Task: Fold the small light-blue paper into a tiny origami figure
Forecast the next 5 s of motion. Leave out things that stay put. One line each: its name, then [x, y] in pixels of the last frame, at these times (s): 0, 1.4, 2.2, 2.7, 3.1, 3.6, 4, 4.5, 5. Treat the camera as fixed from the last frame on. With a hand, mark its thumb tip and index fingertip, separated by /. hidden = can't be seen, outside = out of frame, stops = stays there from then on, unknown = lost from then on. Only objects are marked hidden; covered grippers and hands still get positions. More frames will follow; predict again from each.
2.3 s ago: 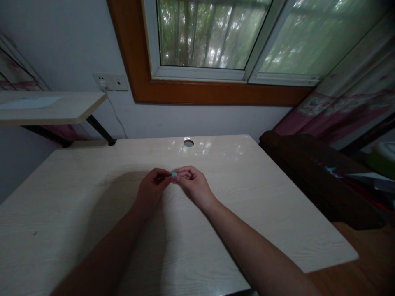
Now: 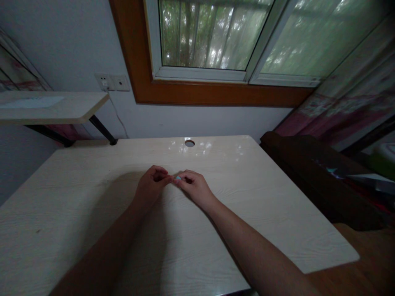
left hand: [173, 177]/[165, 174] [170, 178]/[172, 176] [172, 179]/[170, 180] [172, 179]/[171, 180] [171, 180]/[168, 184] [172, 178]/[171, 180] stops

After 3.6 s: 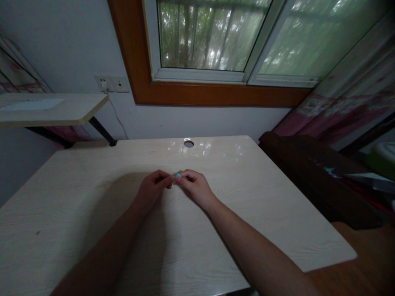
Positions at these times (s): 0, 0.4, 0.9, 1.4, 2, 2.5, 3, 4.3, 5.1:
left hand: [172, 179]/[171, 181] [170, 180]/[170, 184] [172, 180]/[170, 183] [172, 179]/[171, 181] [172, 179]/[171, 178] [172, 180]/[171, 181] [166, 173]/[165, 176] [169, 176]/[169, 174] [170, 176]/[168, 175]
right hand: [176, 179]/[177, 181] [175, 179]/[176, 182] [176, 179]/[177, 182] [177, 178]/[177, 180] [176, 178]/[176, 180] [176, 179]/[176, 180] [178, 176]/[175, 171] [174, 183]/[174, 176] [176, 181]/[171, 178]

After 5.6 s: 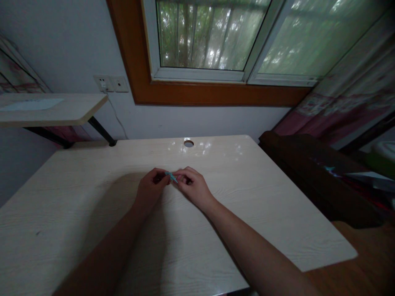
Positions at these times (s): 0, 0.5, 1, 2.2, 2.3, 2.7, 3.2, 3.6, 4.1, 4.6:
left hand: [169, 177]/[168, 176] [172, 179]/[170, 180] [173, 179]/[170, 173] [174, 181]/[173, 181] [175, 181]/[173, 181] [174, 181]/[174, 182] [176, 184]/[176, 185] [174, 182]/[173, 184] stops
right hand: [175, 180]/[172, 176] [178, 180]/[173, 181] [176, 180]/[173, 180] [177, 176]/[178, 179] [178, 176]/[178, 178] [176, 177]/[176, 178] [180, 176]/[180, 180] [179, 174]/[178, 177] [180, 177]/[180, 179] [177, 177]/[177, 177]

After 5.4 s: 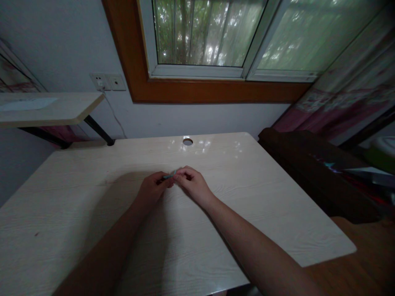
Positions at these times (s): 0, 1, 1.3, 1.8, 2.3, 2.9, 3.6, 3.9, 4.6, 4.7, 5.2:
small light-blue folded paper: [171, 174] [174, 175] [174, 172] [174, 173] [173, 174] [174, 178] [173, 183] stops
left hand: [172, 179]/[171, 184] [170, 175]/[167, 174] [165, 173]/[163, 169] [171, 178]/[172, 174] [172, 178]/[171, 176] [171, 178]/[171, 177] [170, 181]/[170, 183] [170, 180]/[169, 184] [170, 181]/[169, 184] [171, 180]/[171, 181] [171, 180]/[172, 181]

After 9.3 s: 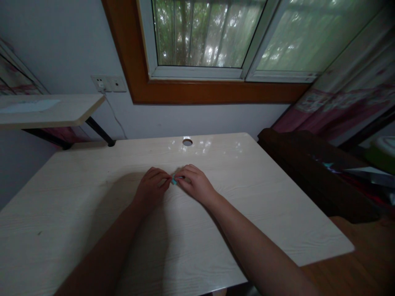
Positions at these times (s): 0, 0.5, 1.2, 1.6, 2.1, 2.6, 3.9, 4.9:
small light-blue folded paper: [173, 180] [174, 183] [173, 181] [173, 183] [174, 183] [173, 180] [174, 172] [173, 176]

